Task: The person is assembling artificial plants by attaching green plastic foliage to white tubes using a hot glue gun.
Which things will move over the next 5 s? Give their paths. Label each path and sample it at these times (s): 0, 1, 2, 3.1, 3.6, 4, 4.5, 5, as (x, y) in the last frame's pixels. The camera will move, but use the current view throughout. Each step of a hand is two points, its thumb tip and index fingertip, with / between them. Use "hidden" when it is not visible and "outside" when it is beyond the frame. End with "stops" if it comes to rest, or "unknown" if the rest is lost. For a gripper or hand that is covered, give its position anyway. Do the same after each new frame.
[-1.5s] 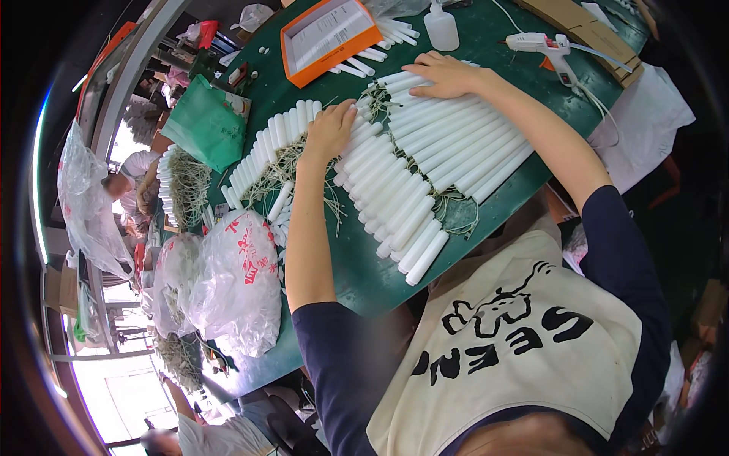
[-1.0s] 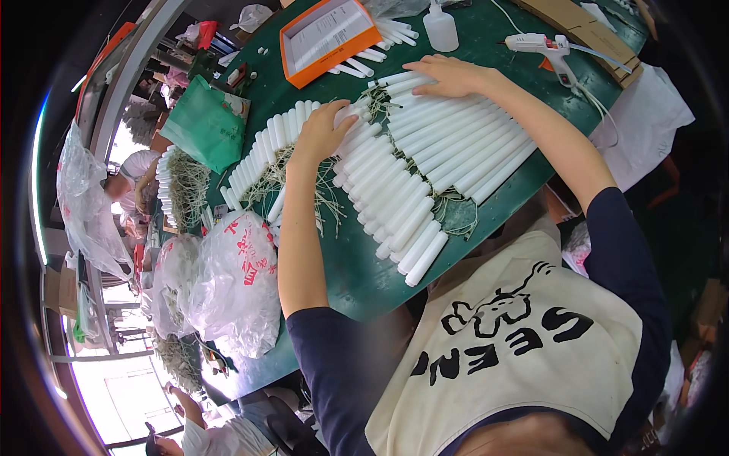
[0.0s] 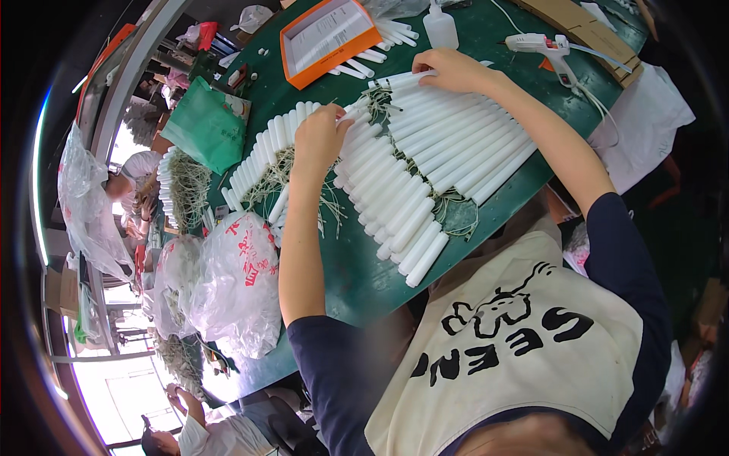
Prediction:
long white candle tube: (431, 91) (431, 91) (422, 99) (429, 83) (424, 76) (425, 86) (431, 87) (439, 85)
short white tube: hidden (353, 119) (352, 119) (375, 115) (353, 104) (343, 111) (341, 115) (347, 116)
left hand: (350, 119)/(339, 114) (360, 115)/(351, 107) (357, 117)/(351, 113) (386, 113)/(381, 106) (369, 102)/(357, 91) (367, 89)/(354, 70) (370, 93)/(363, 85) (377, 98)/(373, 91)
right hand: (420, 81)/(419, 72) (421, 82)/(415, 73) (413, 114)/(419, 97) (418, 88)/(416, 79) (416, 84)/(398, 70) (412, 97)/(395, 83) (417, 99)/(400, 84) (424, 98)/(422, 81)

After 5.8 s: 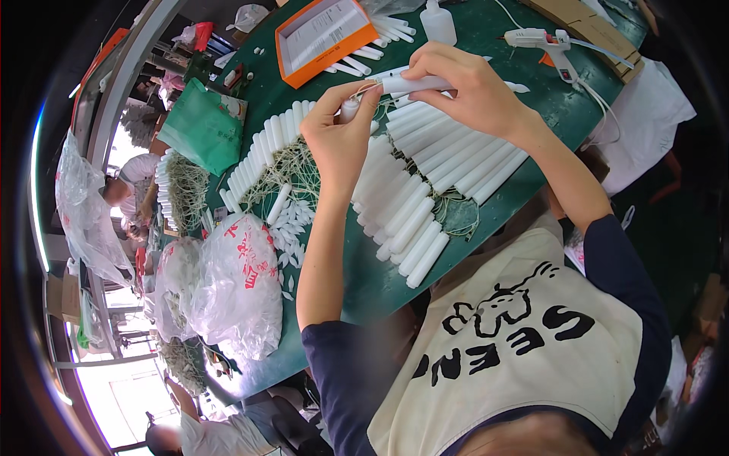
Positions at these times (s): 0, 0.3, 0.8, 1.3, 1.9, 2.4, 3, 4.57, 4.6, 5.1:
long white candle tube: (432, 82) (433, 81) (433, 97) (431, 91) (433, 94) (430, 87) (431, 103) (438, 98) stops
short white tube: (349, 111) (355, 125) (356, 132) (343, 132) (356, 136) (357, 121) (356, 139) (352, 129) stops
left hand: (375, 89)/(366, 84) (383, 110)/(380, 89) (379, 124)/(385, 104) (370, 112)/(368, 95) (377, 129)/(384, 104) (372, 122)/(369, 99) (364, 138)/(375, 123) (341, 105)/(336, 96) (341, 107)/(337, 96) (336, 117)/(333, 103)
right hand: (414, 93)/(412, 76) (416, 95)/(415, 77) (415, 116)/(412, 96) (418, 105)/(410, 87) (416, 107)/(408, 92) (413, 98)/(404, 88) (408, 108)/(394, 107) (420, 79)/(405, 71) stops

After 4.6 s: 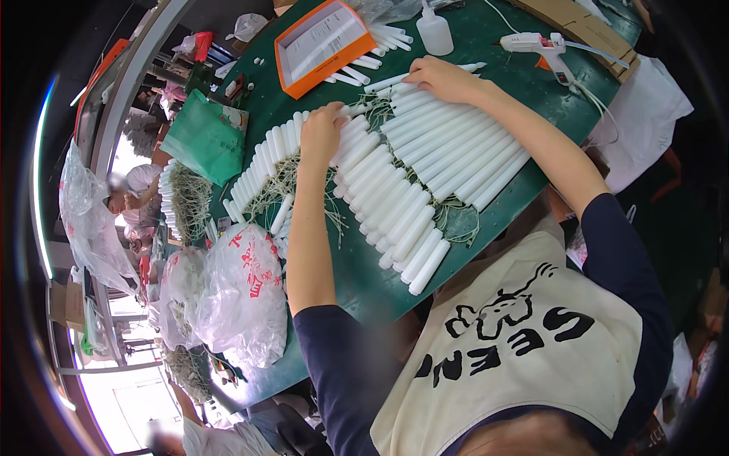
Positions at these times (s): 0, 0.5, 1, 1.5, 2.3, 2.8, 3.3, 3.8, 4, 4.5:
short white tube: (335, 115) (338, 116) (330, 101) (338, 100) (334, 101) (336, 108) stops
left hand: (342, 116)/(338, 105) (337, 125)/(334, 112) (333, 109)/(329, 96) (340, 102)/(340, 91) (334, 103)/(336, 90) (352, 109)/(340, 93) (352, 128)/(351, 121) (352, 131)/(350, 118) (349, 126)/(349, 115) (340, 114)/(340, 109)
right hand: (420, 87)/(404, 79) (420, 89)/(406, 80) (421, 89)/(408, 80) (419, 89)/(408, 81) (418, 82)/(408, 75) (413, 82)/(403, 75) (415, 83)/(410, 80) (417, 83)/(414, 82) (421, 79)/(416, 78) (422, 72)/(415, 66)

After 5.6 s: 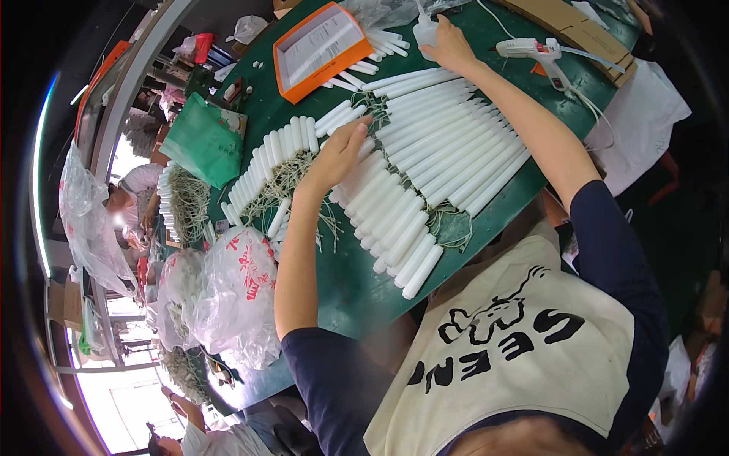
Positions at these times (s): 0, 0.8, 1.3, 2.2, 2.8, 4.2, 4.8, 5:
translucent squeeze bottle: (428, 36) (419, 27) (486, 112) (505, 130) (517, 142) (518, 135) stops
left hand: (366, 125)/(372, 119) (392, 162)/(372, 129) (416, 248)/(378, 184) unknown
right hand: (423, 43)/(436, 12) (415, 37)/(425, 14) (487, 129)/(467, 90) unknown

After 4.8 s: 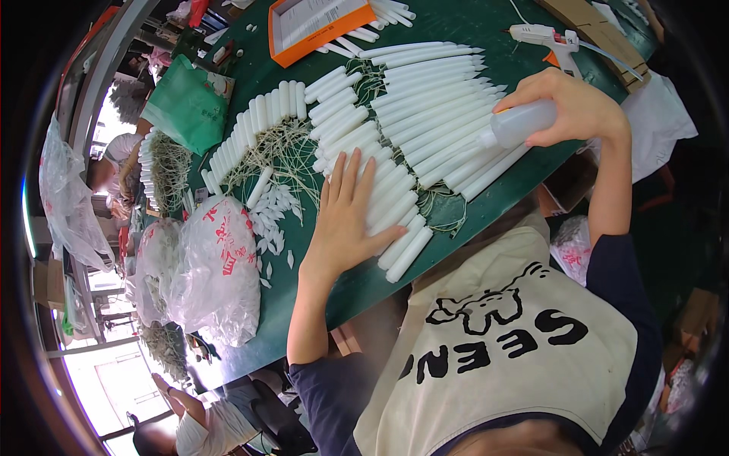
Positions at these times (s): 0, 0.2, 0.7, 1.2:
translucent squeeze bottle: (521, 123) (522, 118) (513, 118) (505, 114)
right hand: (536, 142)/(502, 108) (535, 138)/(501, 104) (526, 135)/(495, 103) (516, 129)/(484, 96)

